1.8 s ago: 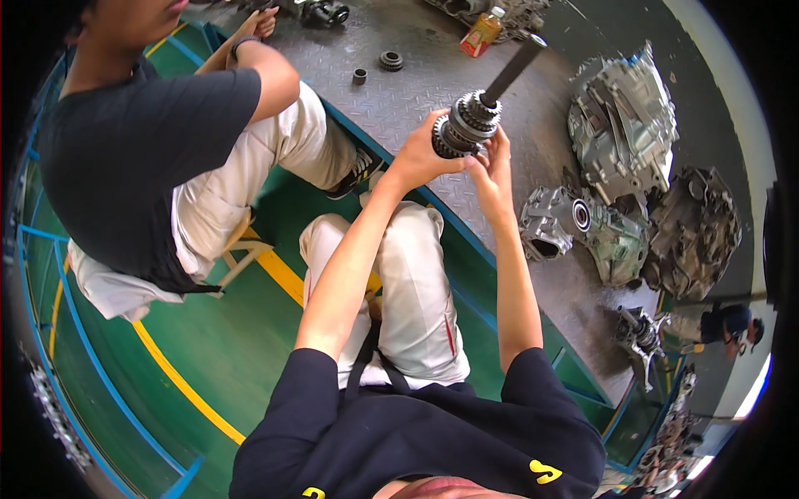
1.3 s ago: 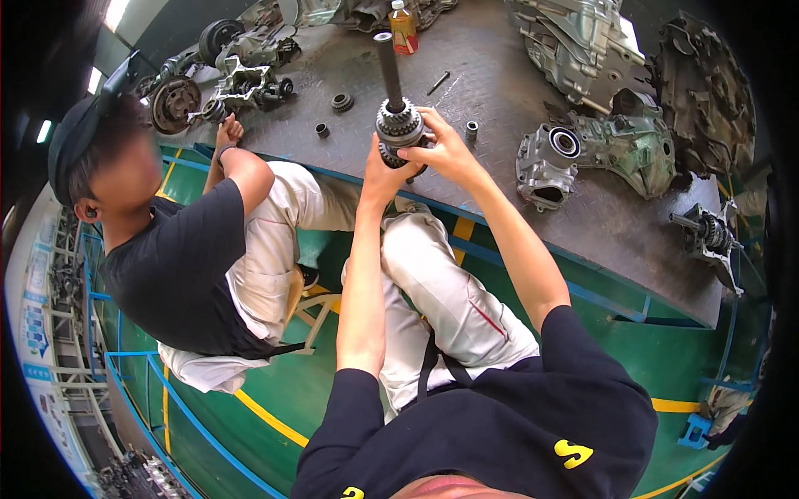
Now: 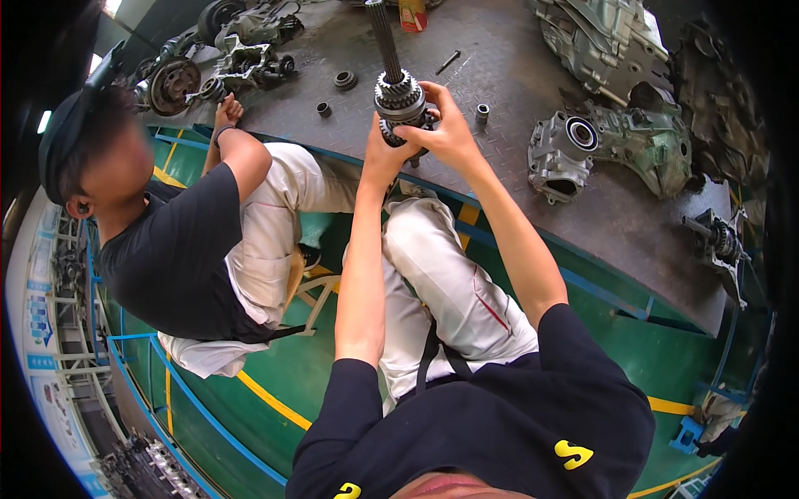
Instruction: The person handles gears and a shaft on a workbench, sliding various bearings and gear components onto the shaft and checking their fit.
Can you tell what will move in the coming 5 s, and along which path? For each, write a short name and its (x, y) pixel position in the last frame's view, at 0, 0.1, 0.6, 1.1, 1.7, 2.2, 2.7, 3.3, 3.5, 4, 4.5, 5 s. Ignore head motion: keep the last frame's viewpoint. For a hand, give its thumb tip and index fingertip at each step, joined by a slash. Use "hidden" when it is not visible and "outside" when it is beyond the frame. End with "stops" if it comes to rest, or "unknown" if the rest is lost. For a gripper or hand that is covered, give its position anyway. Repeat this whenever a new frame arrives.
long splined shaft with gear stack: (398, 95) (400, 95) (405, 100) (413, 97) (395, 107) (377, 110) (355, 104) (353, 99) (356, 95) (366, 89) (388, 96) (397, 97)
left hand: (425, 137)/(403, 104) (426, 137)/(403, 103) (429, 135)/(406, 106) (432, 139)/(406, 105) (409, 141)/(393, 105) (375, 58)/(372, 80) (342, 47)/(340, 72) (342, 46)/(336, 67) (347, 42)/(341, 62) (364, 36)/(355, 56) (395, 39)/(395, 57) (404, 40)/(404, 60)
right hand: (396, 131)/(416, 86) (393, 129)/(414, 86) (408, 128)/(417, 83) (415, 130)/(426, 85) (392, 162)/(417, 113) (391, 171)/(416, 116) (397, 164)/(399, 147) (399, 157)/(402, 141) (400, 154)/(403, 141) (402, 155)/(406, 145) (407, 157)/(411, 154) (414, 155)/(415, 152)

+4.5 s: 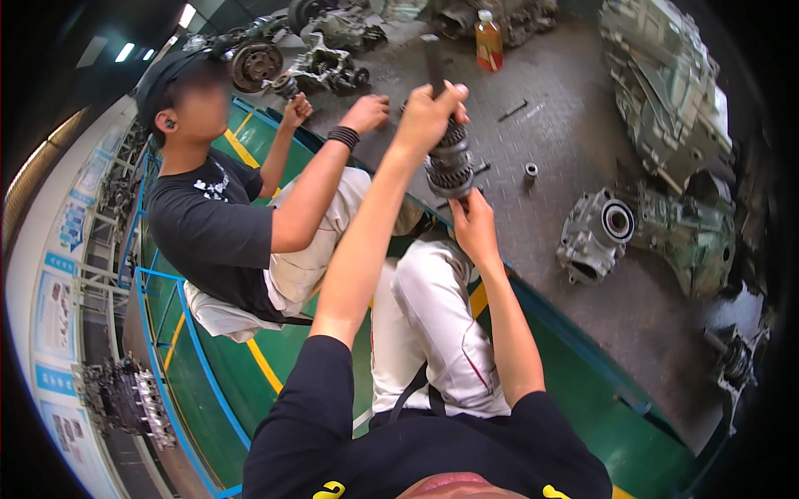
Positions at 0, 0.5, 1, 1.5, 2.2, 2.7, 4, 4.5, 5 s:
long splined shaft with gear stack: (447, 140) (455, 142) (457, 149) (455, 162) (437, 151) (431, 155) (429, 145) (462, 155) (485, 162)
small dark gear: (417, 107) (417, 107) (417, 107) (417, 107) (419, 109) hidden hidden (446, 133) (446, 133)
left hand: (462, 87)/(459, 105) (470, 91)/(467, 110) (466, 91)/(465, 111) (469, 111)/(468, 135) (456, 128)/(453, 143) (456, 139)/(443, 125) (381, 99)/(444, 106) (455, 211)/(455, 178) (480, 208)/(481, 193)
right hand: (454, 200)/(459, 197) (461, 199)/(463, 196) (463, 201)/(465, 198) (503, 184)/(499, 161) (417, 123)/(419, 101) (457, 89)/(452, 95) (412, 41)/(395, 46) (447, 42)/(442, 71) (484, 45)/(507, 90)

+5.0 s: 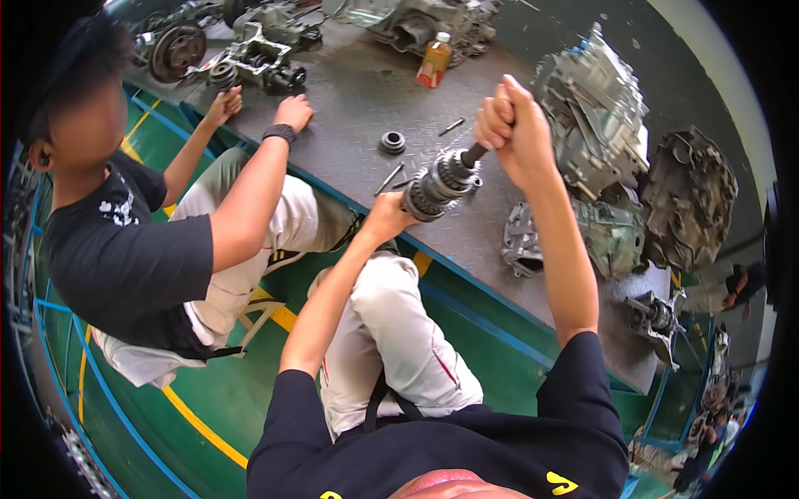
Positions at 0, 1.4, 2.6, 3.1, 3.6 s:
long splined shaft with gear stack: (452, 173) (384, 130) (536, 131) (552, 197) (517, 198)
left hand: (424, 215)/(424, 202) (387, 184)/(382, 178) (502, 181)/(491, 167) (515, 232)/(513, 218) (489, 229)/(485, 223)
right hand: (503, 75)/(511, 117) (354, 21)/(368, 44) (579, 159)/(536, 70) (570, 215)/(550, 147) (543, 218)/(536, 165)

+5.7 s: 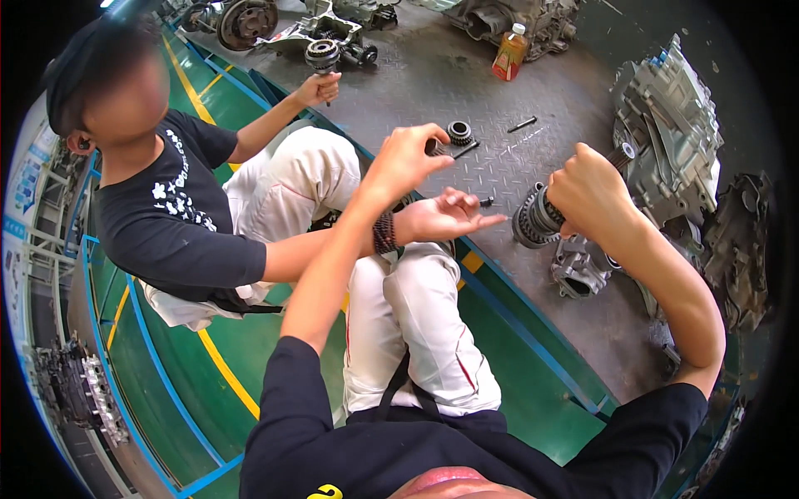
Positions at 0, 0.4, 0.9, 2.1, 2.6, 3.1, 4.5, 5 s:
long splined shaft with gear stack: (549, 210) (546, 214) (543, 211) (512, 81) (436, 76) (432, 69) (421, 68) (416, 68)
short shaft with helical gear and bearing: (322, 61) (322, 61) (363, 74) (354, 81) (354, 79) (348, 79) (369, 90) (351, 87)
small dark metal bushing: (432, 146) (409, 132) stops
synchronizer sleeve ring: (322, 52) (322, 52) (363, 66) (362, 73) (368, 72) (363, 71) (384, 87) (366, 85)
splined synchronizer hub: (322, 49) (322, 49) (363, 62) (357, 69) (358, 67) (352, 67) (374, 80) (354, 77)
left hand: (446, 165)/(442, 150) (415, 142)/(410, 130) (373, 77)/(340, 57) (392, 92)/(386, 88) (395, 90)/(384, 82) (392, 86)/(380, 82) (404, 103)/(386, 84) (394, 100)/(380, 84)
right hand: (570, 234)/(578, 204) (570, 233)/(583, 216) (566, 230)/(578, 209) (520, 97)/(530, 49) (429, 80)/(438, 41) (443, 30)/(438, 14) outside/(426, 7) (399, 17)/(427, 8)

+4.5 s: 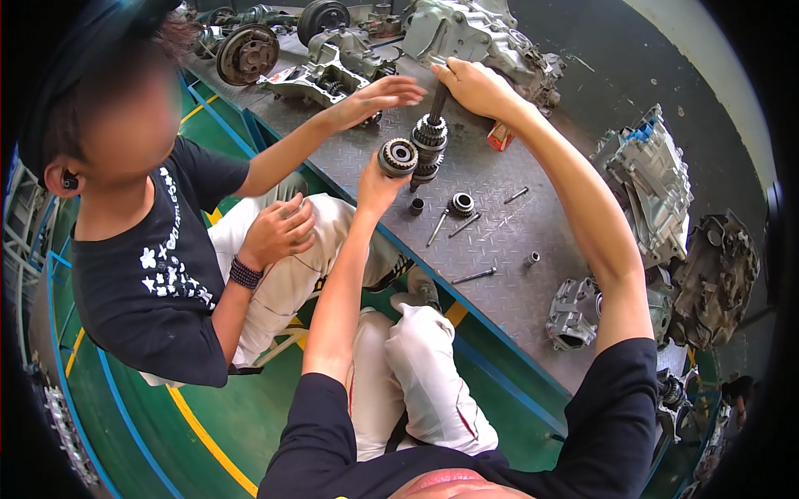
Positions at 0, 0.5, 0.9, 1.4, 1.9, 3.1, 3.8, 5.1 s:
short shaft with helical gear and bearing: (396, 165) (380, 162) (480, 206) (533, 249) (517, 245) (490, 240) (501, 252) (511, 260)
synchronizer sleeve ring: (398, 156) (382, 154) (490, 199) (520, 225) (537, 241) (504, 236) stops
splined synchronizer hub: (399, 153) (382, 150) (494, 198) (542, 240) (525, 234) (573, 183) (532, 240) hidden
left hand: (412, 172)/(394, 150) (405, 169)/(391, 151) (503, 217)/(498, 190) (541, 267)/(532, 248) (533, 260)/(525, 242) (514, 253)/(503, 234) (520, 267)/(512, 246) (524, 276)/(520, 250)
right hand: (432, 67)/(451, 78) (434, 90)/(455, 80) (471, 219)/(499, 166) (561, 218)/(556, 210) (543, 214)/(535, 218) (549, 183)/(551, 181) (524, 208)/(523, 202) (526, 273)/(509, 243)

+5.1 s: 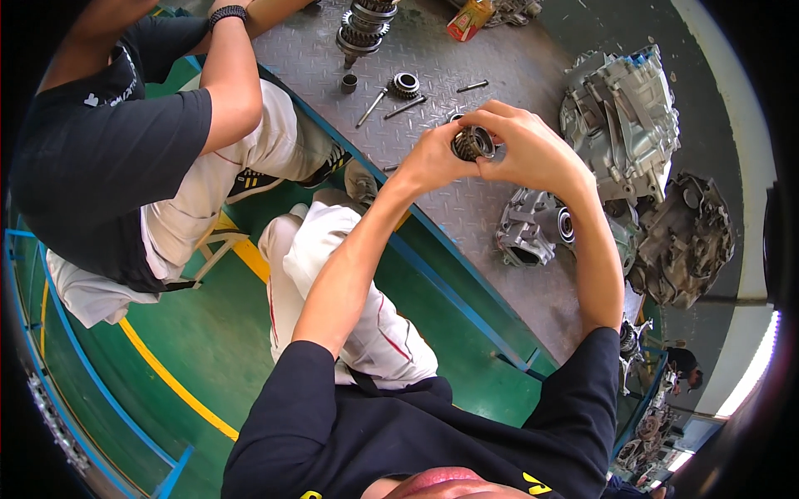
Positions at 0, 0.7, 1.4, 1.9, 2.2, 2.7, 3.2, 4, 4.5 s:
short shaft with helical gear and bearing: (469, 145) (473, 150) (472, 151) (465, 147) (463, 145) (421, 124) (400, 108) (401, 107) (405, 120)
left hand: (482, 167)/(479, 139) (486, 170)/(482, 147) (483, 170)/(487, 144) (462, 143)/(481, 143) (448, 135)/(479, 151) (437, 143)/(443, 114) (412, 118)/(418, 93) (384, 105)/(416, 90) (431, 137)/(413, 97)
right hand: (487, 159)/(469, 122) (487, 169)/(478, 132) (495, 173)/(476, 125) (476, 158)/(480, 119) (493, 153)/(493, 128) (519, 140)/(515, 126) (475, 188)/(469, 182) (456, 194)/(449, 196) (456, 193)/(448, 197)

